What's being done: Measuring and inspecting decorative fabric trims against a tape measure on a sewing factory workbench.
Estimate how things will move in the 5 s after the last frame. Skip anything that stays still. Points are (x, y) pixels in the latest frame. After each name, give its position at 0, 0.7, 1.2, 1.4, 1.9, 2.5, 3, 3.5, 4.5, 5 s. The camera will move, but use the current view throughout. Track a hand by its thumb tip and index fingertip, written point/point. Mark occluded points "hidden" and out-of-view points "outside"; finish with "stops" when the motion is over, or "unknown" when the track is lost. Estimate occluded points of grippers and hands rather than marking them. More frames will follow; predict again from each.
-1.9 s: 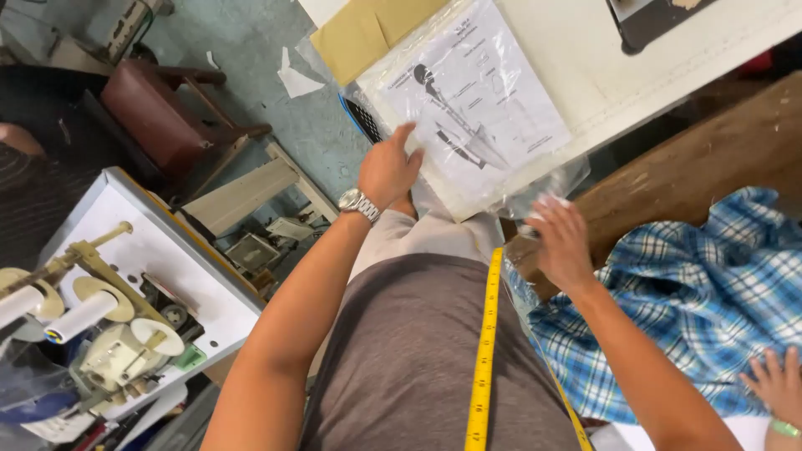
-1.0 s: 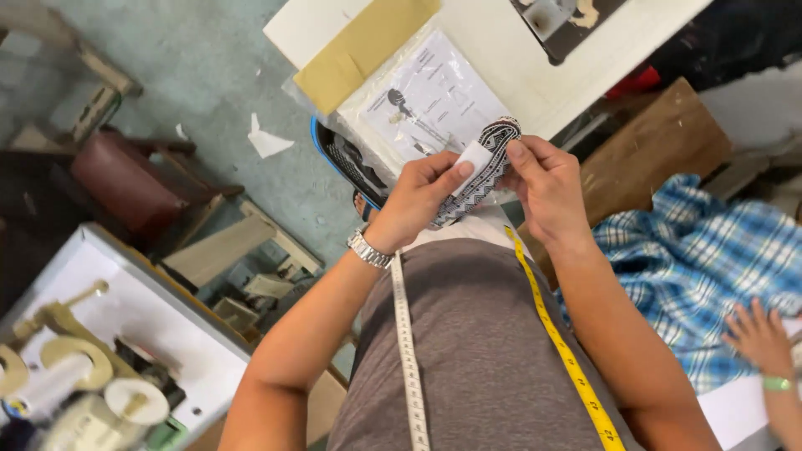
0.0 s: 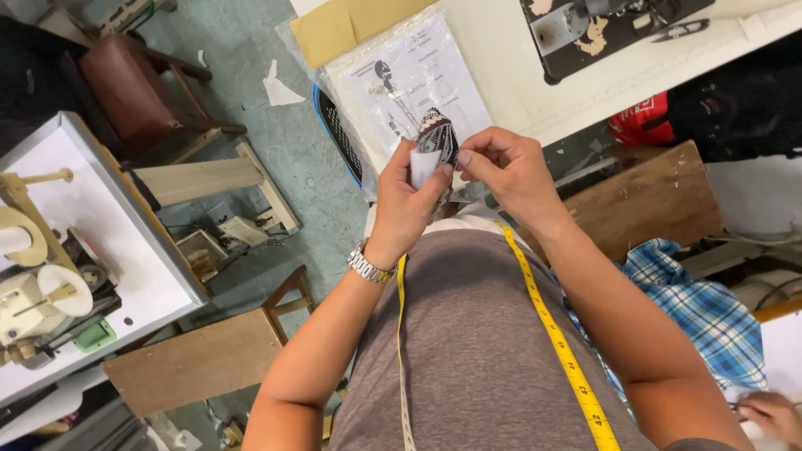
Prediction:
bundle of patterned woven fabric trims: (437, 148) (381, 209) (353, 224) (359, 223) (411, 178) (422, 147) (445, 138) (458, 112) (482, 137) (473, 136)
small white paper label: (425, 167) (350, 206) (327, 226) (329, 224) (381, 184) (415, 163) (442, 168) (460, 167) (498, 164) (490, 166)
left hand: (446, 168)/(436, 159) (374, 214)/(368, 192) (356, 228)/(350, 212) (361, 232)/(352, 206) (415, 184)/(409, 154) (429, 138)/(417, 119) (443, 124)/(435, 114) (446, 130)/(431, 109) (453, 121)/(466, 124) (455, 128)/(456, 120)
right hand: (459, 155)/(461, 153) (408, 205)/(409, 203) (370, 231)/(381, 209) (378, 224)/(383, 209) (433, 173)/(429, 167) (457, 110)/(445, 105) (457, 116)/(457, 111) (496, 71)/(486, 80) (474, 89)/(490, 129) (477, 127)/(475, 120)

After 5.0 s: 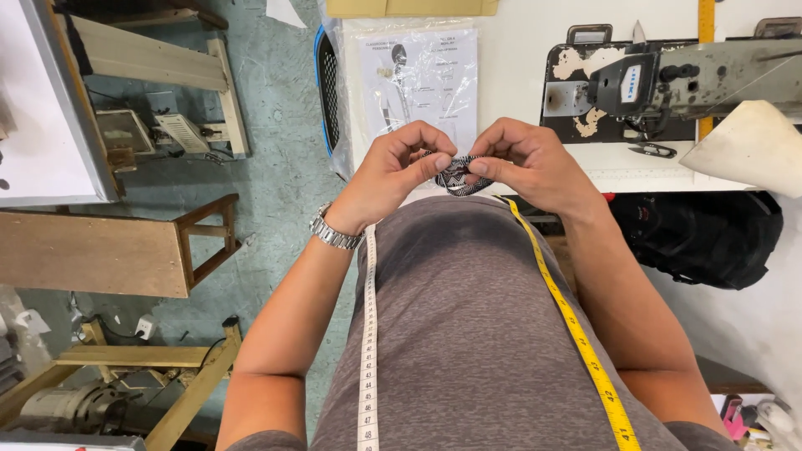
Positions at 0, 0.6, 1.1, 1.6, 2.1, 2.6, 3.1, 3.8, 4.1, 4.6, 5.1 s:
bundle of patterned woven fabric trims: (461, 174) (455, 173) (463, 135) (474, 167) (352, 211) (364, 200) (348, 195) (348, 168) (368, 163) (386, 146) (371, 139)
small white paper label: (464, 205) (456, 203) (466, 177) (408, 206) (365, 228) (369, 223) (341, 221) (348, 193) (372, 188) (395, 181) (392, 185)
left hand: (449, 160)/(453, 152) (440, 141)/(438, 120) (460, 160)/(451, 149) (496, 205)/(490, 178) (358, 203)/(358, 201) (362, 221)/(364, 188) (350, 219)/(342, 179) (353, 190)/(343, 174) (367, 171)/(366, 176) (392, 153)/(389, 159) (384, 124)/(361, 154)
right hand: (469, 168)/(470, 160) (468, 181)/(464, 153) (474, 157)/(479, 129) (475, 150)/(476, 146) (438, 236)/(440, 230) (426, 214)/(428, 170) (409, 234)/(413, 236) (360, 188)/(372, 186) (388, 181)/(390, 181) (409, 176)/(411, 166) (401, 180)/(405, 178)

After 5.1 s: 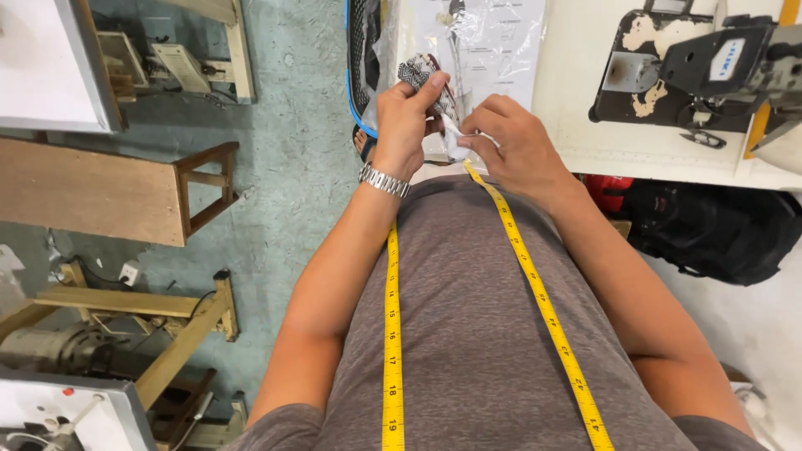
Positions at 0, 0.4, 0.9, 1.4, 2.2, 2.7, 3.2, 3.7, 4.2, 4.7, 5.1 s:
bundle of patterned woven fabric trims: (427, 88) (370, 61) (433, 95) (443, 113) (463, 97) (462, 70) (420, 73) (342, 38) (336, 19) (335, 16) (327, 25)
small white paper label: (456, 140) (499, 139) (561, 49) stops
left hand: (445, 73)/(413, 105) (361, 33)/(372, 29) (428, 95)/(439, 84) (418, 103)/(421, 51) (428, 100)/(420, 91) (448, 100)/(439, 96) (416, 99)/(406, 90) (326, 58)/(338, 58) (309, 35)/(318, 46) (304, 19)/(305, 24) (307, 11)/(307, 14)
right hand: (461, 136)/(467, 135) (513, 123)/(513, 122) (565, 80)/(580, 54) (466, 117)/(466, 122) (472, 108)/(487, 88) (469, 93)/(465, 67) (412, 88)/(410, 75) (336, 55)/(343, 45) (309, 44)/(340, 6) (321, 38)/(353, 3) (315, 43)/(327, 18)

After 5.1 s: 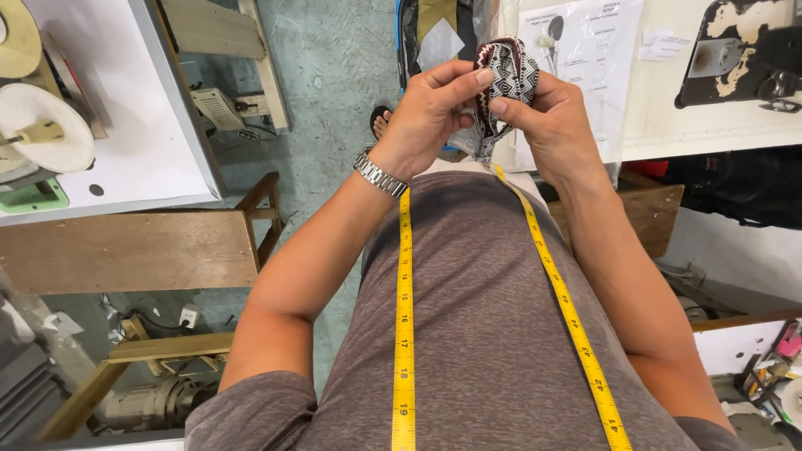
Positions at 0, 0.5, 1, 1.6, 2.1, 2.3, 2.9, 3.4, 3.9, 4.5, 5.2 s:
bundle of patterned woven fabric trims: (504, 85) (509, 86) (503, 96) (486, 85) (460, 95) (451, 99) (451, 97) (464, 96) (466, 88) (463, 82) (463, 75)
left hand: (489, 77)/(482, 78) (497, 75)/(494, 87) (500, 85)/(485, 103) (469, 56)/(453, 71) (441, 62)/(435, 75) (436, 63)/(431, 78) (438, 57)/(431, 70) (461, 68)/(462, 81) (463, 57)/(443, 84) (464, 41)/(434, 76) (450, 31)/(444, 56)
right hand: (492, 103)/(492, 76) (496, 101)/(494, 82) (480, 118)/(483, 110) (478, 102)/(474, 95) (452, 111)/(452, 106) (442, 115)/(441, 109) (436, 119)/(435, 109) (468, 100)/(452, 116) (451, 120)/(447, 82) (447, 109)/(441, 99) (451, 103)/(445, 98)

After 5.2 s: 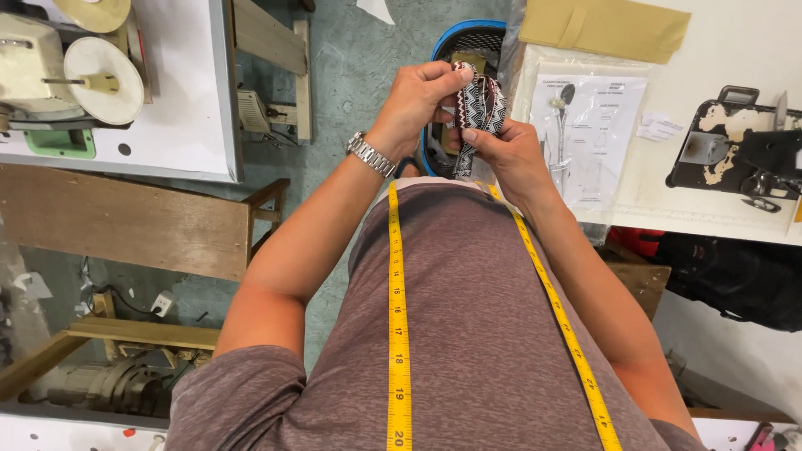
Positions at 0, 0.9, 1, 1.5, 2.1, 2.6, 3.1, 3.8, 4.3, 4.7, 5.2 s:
bundle of patterned woven fabric trims: (477, 110) (498, 6) outside outside outside (551, 27) (594, 72) (662, 115) outside (785, 98) (714, 146)
left hand: (473, 71)/(464, 91) outside/(452, 38) outside/(446, 8) outside outside (477, 81)/(478, 49) (587, 124)/(586, 128) (553, 135)/(555, 114) outside (799, 118)/(771, 136) (732, 161)/(713, 166)
right hand: (464, 132)/(459, 128) (468, 60)/(470, 36) (463, 33)/(464, 8) outside outside (584, 6)/(556, 9) (646, 8)/(628, 29) outside unknown

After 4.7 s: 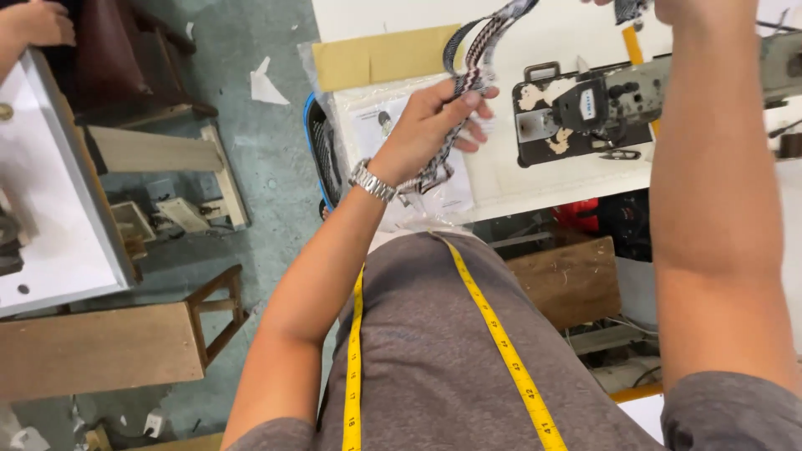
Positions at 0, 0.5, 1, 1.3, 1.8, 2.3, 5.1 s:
bundle of patterned woven fabric trims: (466, 85) (457, 137) (442, 137) (402, 100) (209, 187) (108, 210) outside
left hand: (477, 98)/(485, 116) (476, 144)/(469, 153) (457, 145)/(460, 135) (424, 125)/(421, 125) (179, 186)/(220, 175) (104, 209)/(88, 218) outside

